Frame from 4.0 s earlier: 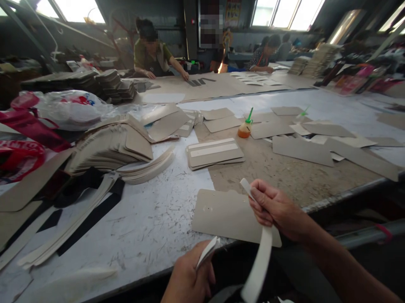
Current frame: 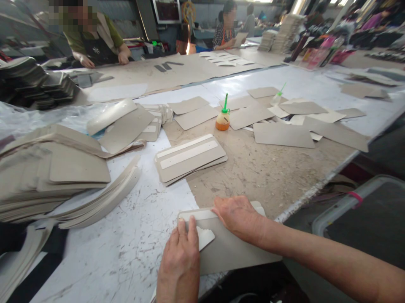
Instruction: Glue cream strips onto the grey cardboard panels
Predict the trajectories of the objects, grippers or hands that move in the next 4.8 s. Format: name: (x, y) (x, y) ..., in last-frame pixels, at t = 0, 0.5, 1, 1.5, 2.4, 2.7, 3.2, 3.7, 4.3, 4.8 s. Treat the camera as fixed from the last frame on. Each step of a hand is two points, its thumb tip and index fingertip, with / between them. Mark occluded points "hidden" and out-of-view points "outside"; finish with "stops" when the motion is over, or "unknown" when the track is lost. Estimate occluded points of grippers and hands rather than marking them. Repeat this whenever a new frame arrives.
bundle of cream strips: (202, 239) (207, 237) (207, 235) (207, 235) (207, 235) (208, 234) (208, 234) (209, 234) (197, 238) (186, 246)
narrow cream strip: (216, 213) (215, 213) (213, 214) (210, 214) (209, 214) (210, 213) (211, 213) (213, 205) stops
grey cardboard panel: (228, 240) (228, 240) (228, 240) (228, 240) (228, 240) (228, 240) (228, 240) (228, 240) (229, 230) (234, 233)
left hand: (184, 239)/(192, 218) (187, 237)/(197, 214) (184, 235)/(197, 214) (187, 233)/(198, 215) (185, 235)/(197, 214) (186, 233)/(198, 214) (186, 234)/(197, 215) (187, 231)/(197, 213) (175, 248)/(188, 219) (175, 260)/(182, 231)
right hand: (216, 209)/(219, 211) (216, 208)/(220, 206) (243, 205)/(246, 208) (245, 204)/(246, 209) (243, 205)/(247, 206) (248, 204)/(252, 206) (251, 204)/(256, 201) (274, 208)/(285, 221) (273, 219)/(274, 215) (206, 190)/(199, 173)

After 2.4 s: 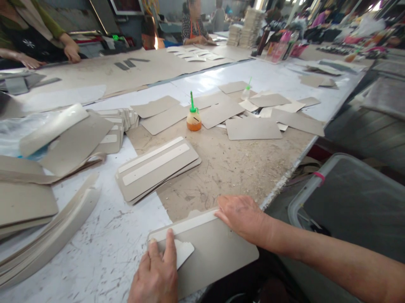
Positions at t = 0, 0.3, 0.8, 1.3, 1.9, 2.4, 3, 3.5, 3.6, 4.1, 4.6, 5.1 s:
bundle of cream strips: (182, 253) (182, 253) (182, 252) (183, 252) (171, 259) (154, 276) outside outside outside outside outside outside
narrow cream strip: (189, 224) (189, 223) (190, 223) (192, 213) stops
grey cardboard panel: (204, 250) (204, 250) (204, 250) (204, 250) (205, 242) (209, 244) (192, 249) stops
wide cream strip: hidden hidden hidden hidden hidden hidden hidden (24, 254) (24, 260) outside (189, 255) (195, 246)
left hand: (156, 261)/(170, 231) (157, 259)/(170, 231) (155, 261)/(170, 232) (157, 256)/(169, 231) (142, 282)/(159, 240) (140, 299)/(150, 258) outside outside outside outside outside outside/(174, 282)
right hand: (218, 211)/(223, 210) (223, 208)/(227, 209) (226, 208)/(232, 202) (248, 208)/(259, 219) (246, 221)/(247, 217) (178, 203)/(168, 185) (85, 259)/(91, 250) (23, 264)/(31, 262) (19, 273)/(32, 266) outside (171, 267)/(186, 259) (181, 257)/(188, 248)

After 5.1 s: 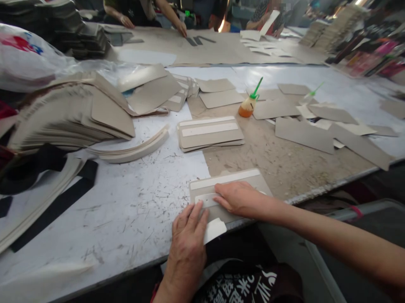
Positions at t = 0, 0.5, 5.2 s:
bundle of cream strips: (213, 231) (213, 231) (218, 221)
left hand: (200, 228)/(208, 211) (198, 228)/(208, 210) (200, 221)/(212, 201)
right hand: (216, 199)/(220, 198) (215, 198)/(217, 197) (317, 128)/(315, 123)

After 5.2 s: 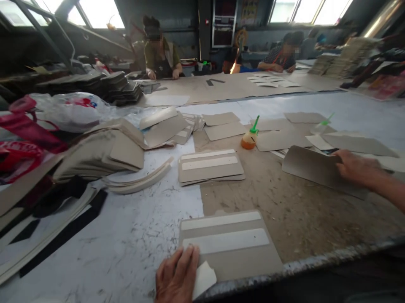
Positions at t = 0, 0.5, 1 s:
bundle of cream strips: (202, 280) (162, 276) outside
grey cardboard panel: (321, 171) (254, 235) (221, 257)
left hand: (185, 275)/(197, 252) (165, 274)/(172, 253) (145, 290)/(153, 282)
right hand: (335, 163)/(331, 157) (271, 216)/(257, 200) (223, 226)/(205, 219)

